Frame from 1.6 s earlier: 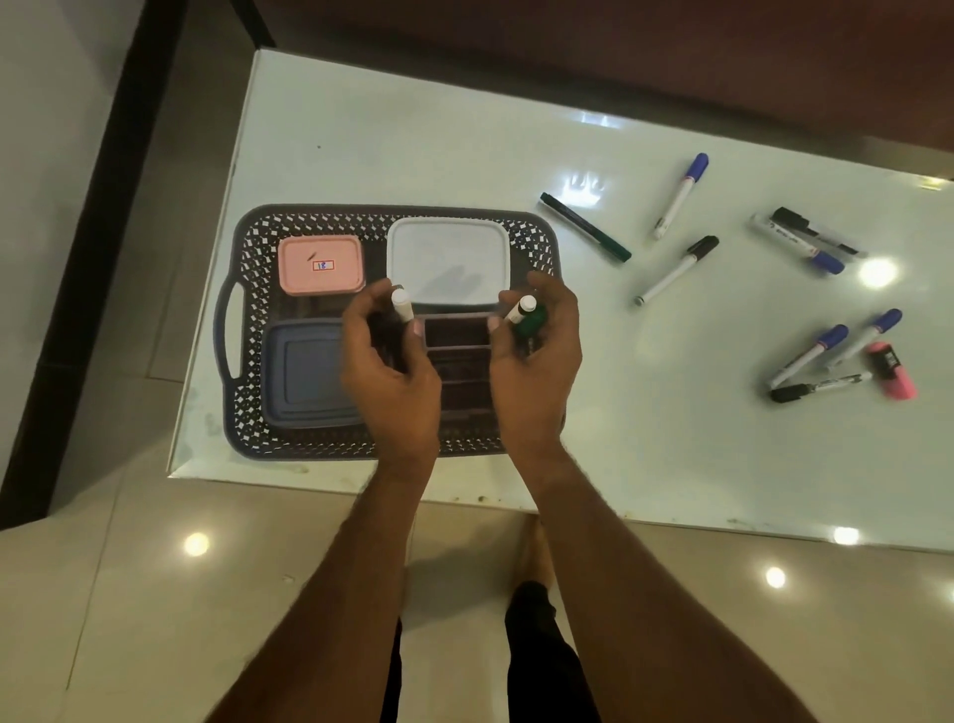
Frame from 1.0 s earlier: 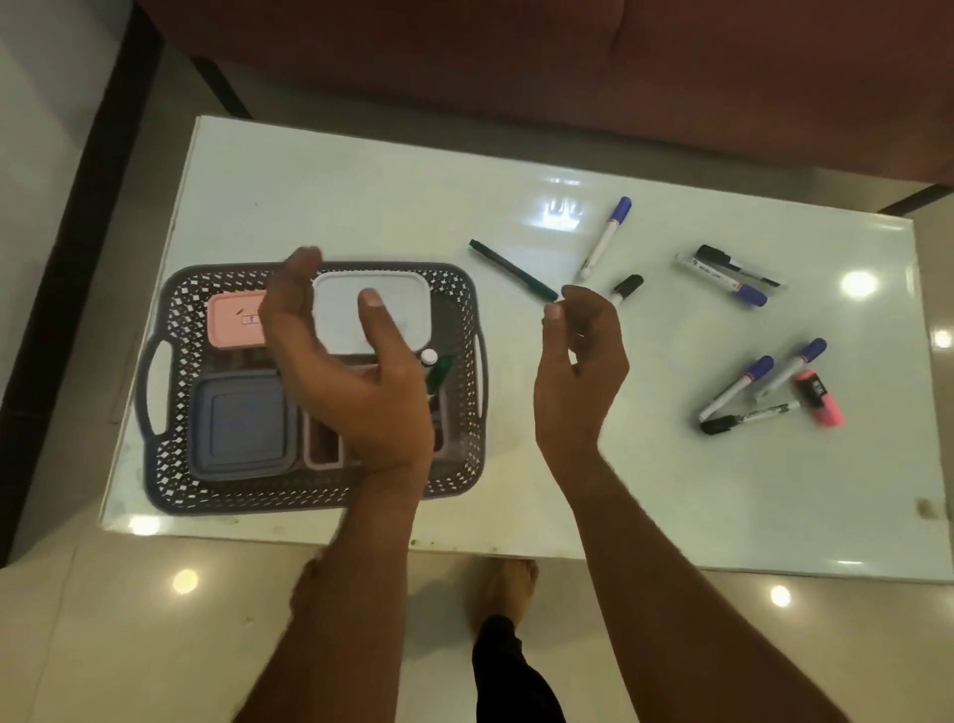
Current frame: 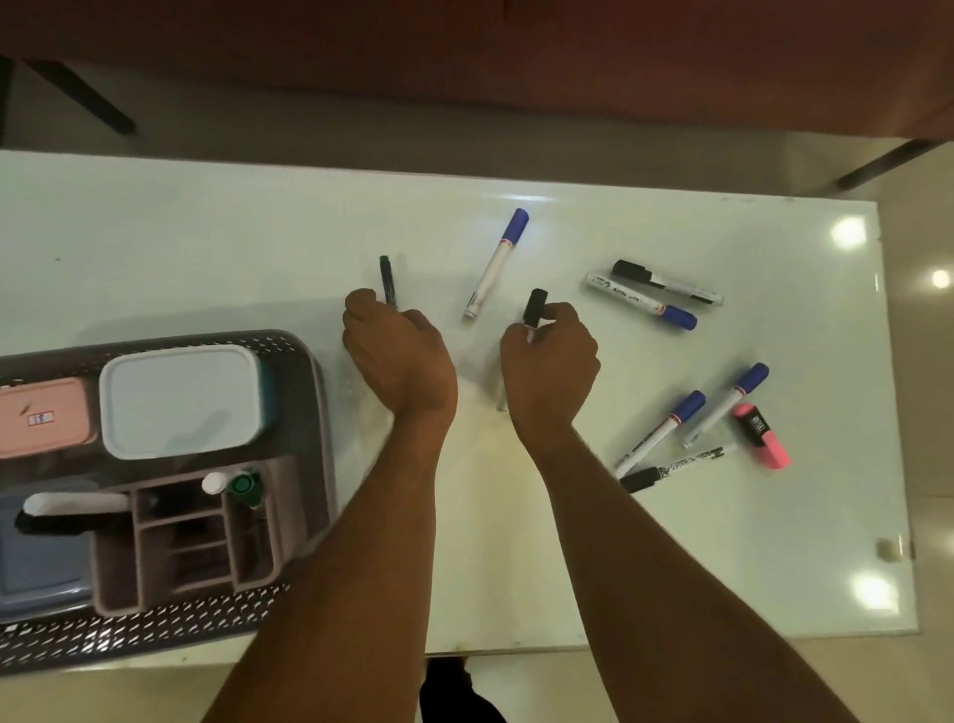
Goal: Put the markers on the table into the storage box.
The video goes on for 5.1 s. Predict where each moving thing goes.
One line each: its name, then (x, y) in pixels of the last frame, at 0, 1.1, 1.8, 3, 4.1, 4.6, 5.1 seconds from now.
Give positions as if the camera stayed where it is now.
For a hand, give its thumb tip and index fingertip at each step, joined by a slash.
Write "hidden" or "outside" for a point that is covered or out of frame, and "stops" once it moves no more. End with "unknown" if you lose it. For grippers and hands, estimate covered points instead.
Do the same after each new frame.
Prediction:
slim dark green pen: (391, 295) hidden outside (87, 572) (80, 567) (71, 581) (71, 581)
white marker with blue cap: (496, 264) (446, 290) outside (94, 562) (85, 550) stops
white marker with black cap: (526, 331) (570, 303) (246, 523) (269, 530) (255, 526) (241, 526) (241, 526)
printed white marker with blue cap: (641, 301) (554, 292) (154, 542) (250, 515) (244, 503) (236, 497) (236, 497)
left hand: (392, 309)/(374, 297) (447, 313)/(441, 302) outside (103, 564)/(74, 538) (116, 563)/(53, 548) (123, 603)/(33, 587) (400, 518)/(324, 479)
right hand: (531, 329)/(543, 311) (550, 315)/(548, 295) (124, 546)/(144, 523) (238, 525)/(251, 486) (217, 525)/(260, 491) (196, 563)/(254, 501) (490, 511)/(542, 459)

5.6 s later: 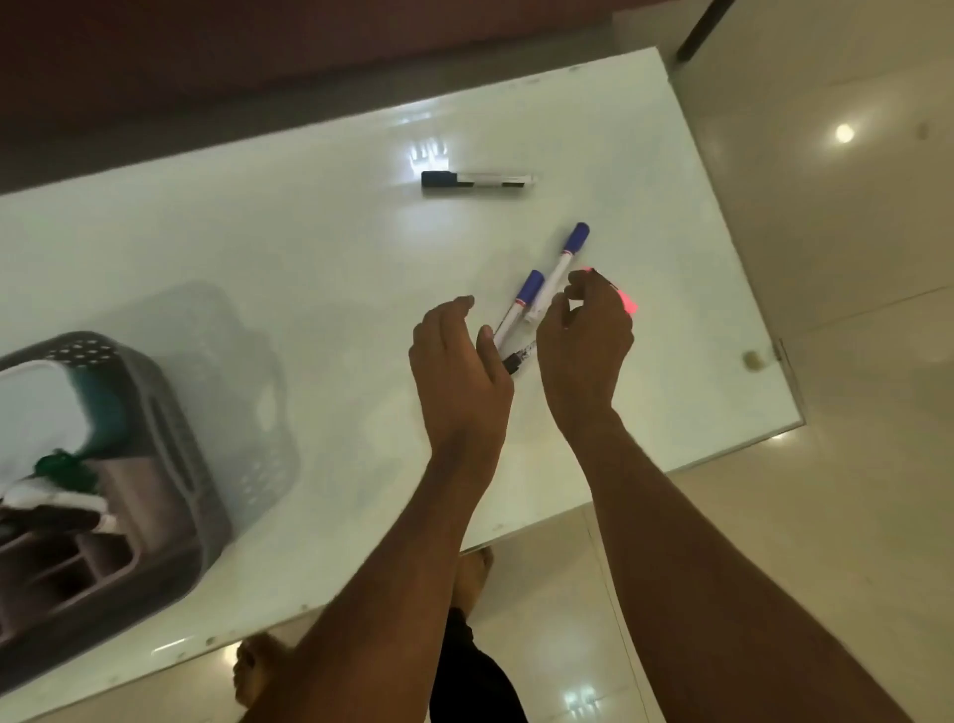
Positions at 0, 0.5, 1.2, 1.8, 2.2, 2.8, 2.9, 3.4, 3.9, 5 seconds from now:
black-capped marker with black label: (477, 180) (477, 180) (470, 180) (425, 211) (237, 252) outside outside outside outside outside
white marker with blue cap: (516, 310) (512, 301) (475, 196) (418, 223) (228, 272) outside outside outside outside outside
white marker with blue cap: (559, 270) (560, 255) (602, 328) (538, 289) (387, 284) outside outside outside (53, 551) (61, 555)
slim white marker with black cap: (534, 347) (534, 347) (534, 347) (526, 288) (359, 301) outside outside outside (20, 569) (30, 577)
left hand: (490, 323)/(470, 302) (522, 320)/(502, 309) (493, 201)/(491, 181) (427, 217)/(422, 223) (239, 270)/(233, 254) outside outside outside outside outside
right hand: (560, 297)/(569, 279) (559, 255)/(574, 252) (567, 316)/(591, 327) (523, 295)/(519, 297) (360, 299)/(361, 293) outside outside outside (37, 583)/outside (52, 573)/outside

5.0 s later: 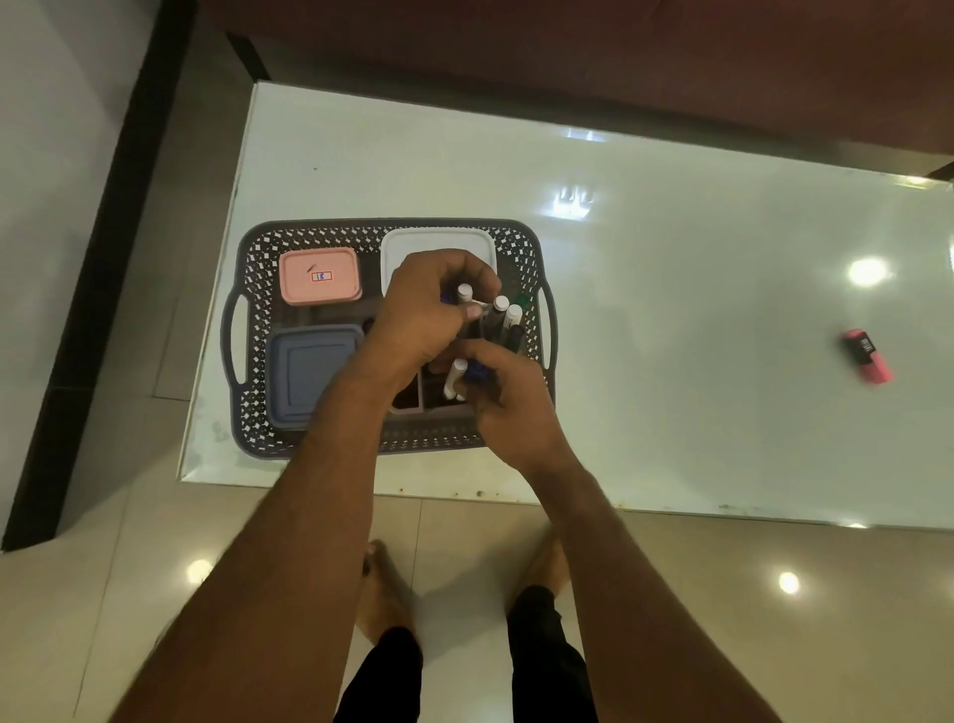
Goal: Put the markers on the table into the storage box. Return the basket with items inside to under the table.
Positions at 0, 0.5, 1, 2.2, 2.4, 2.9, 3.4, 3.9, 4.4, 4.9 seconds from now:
pink and black highlighter: (866, 355) (866, 355) (866, 355) (780, 326) (726, 306) (496, 283) (466, 334) (465, 348) (459, 363) (519, 358)
left hand: (468, 317)/(493, 294) (511, 242)/(517, 223) (698, 256)/(693, 199) (748, 316)/(728, 271) (693, 304)/(677, 253) (451, 306)/(423, 245) (409, 354)/(379, 300) (411, 363)/(373, 299) (420, 361)/(378, 300) (406, 356)/(366, 291)
right hand: (470, 382)/(448, 353) (487, 356)/(483, 314) (778, 319)/(793, 270) (787, 344)/(792, 318) (726, 327)/(747, 289) (474, 304)/(505, 261) (447, 342)/(473, 324) (446, 362)/(463, 340) (450, 361)/(464, 340) (462, 340)/(485, 320)

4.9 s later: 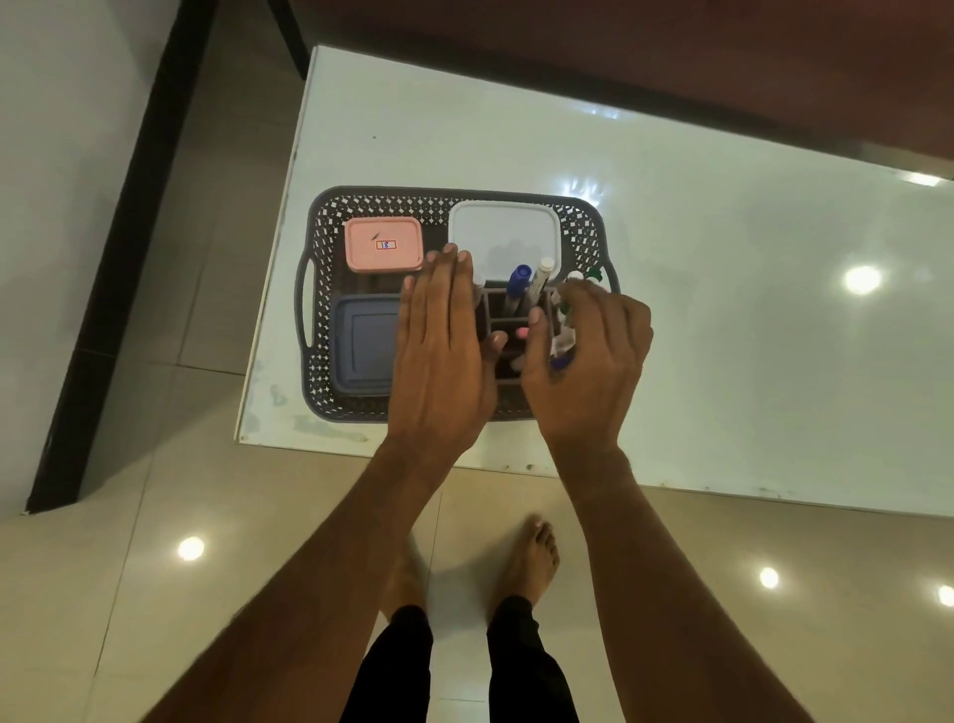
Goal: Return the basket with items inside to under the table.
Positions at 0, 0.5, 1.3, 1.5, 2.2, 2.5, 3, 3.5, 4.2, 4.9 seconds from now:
gray perforated plastic basket: (458, 304) (458, 304) (459, 307) (459, 307) (468, 377) (481, 475) (428, 628) (414, 577) (444, 449) (448, 425)
left hand: (487, 324)/(453, 257) (361, 284)/(308, 243) (315, 300)/(331, 282) (308, 296)/(332, 283) (300, 369)/(328, 346) (312, 476)/(338, 444) (264, 634)/(287, 592) (291, 567)/(310, 542) (361, 435)/(375, 422) (380, 417)/(361, 397)
right hand: (546, 311)/(566, 292) (618, 296)/(625, 272) (600, 311)/(583, 297) (606, 309)/(583, 296) (631, 394)/(611, 372) (646, 492)/(626, 466) (579, 647)/(563, 620) (532, 589)/(521, 570) (530, 455)/(521, 442) (537, 436)/(547, 421)

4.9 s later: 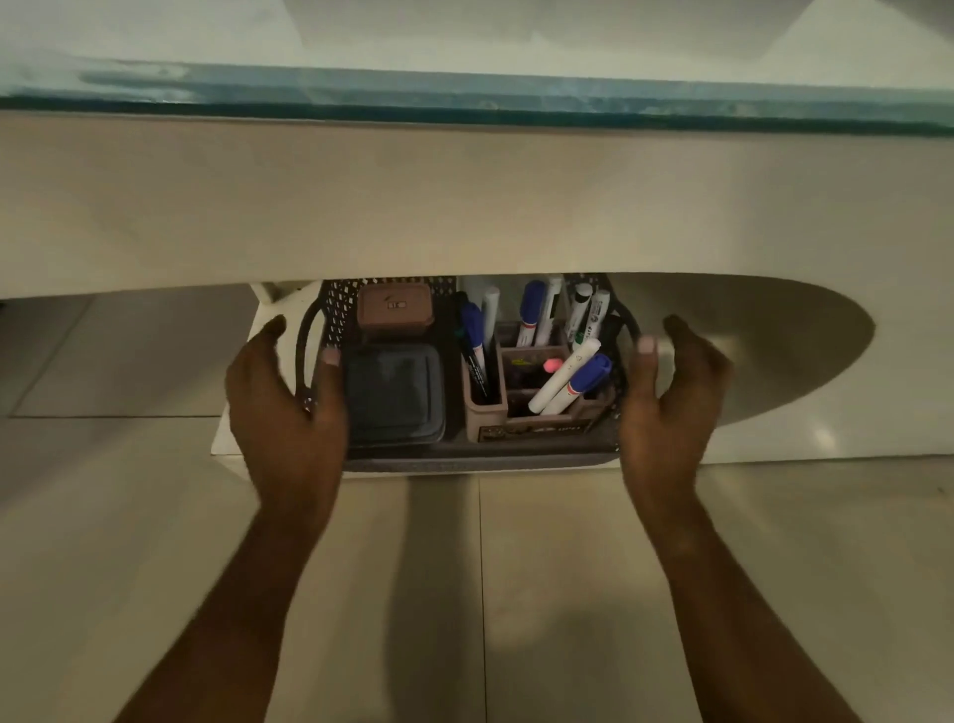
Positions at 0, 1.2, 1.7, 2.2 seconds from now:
gray perforated plastic basket: (467, 373) (466, 325) stops
left hand: (326, 348)/(289, 327) (451, 360)/(396, 299) (465, 379)/(409, 312) (466, 382)/(410, 314)
right hand: (649, 330)/(652, 330) (495, 350)/(549, 290) (488, 375)/(538, 311) (484, 376)/(534, 311)

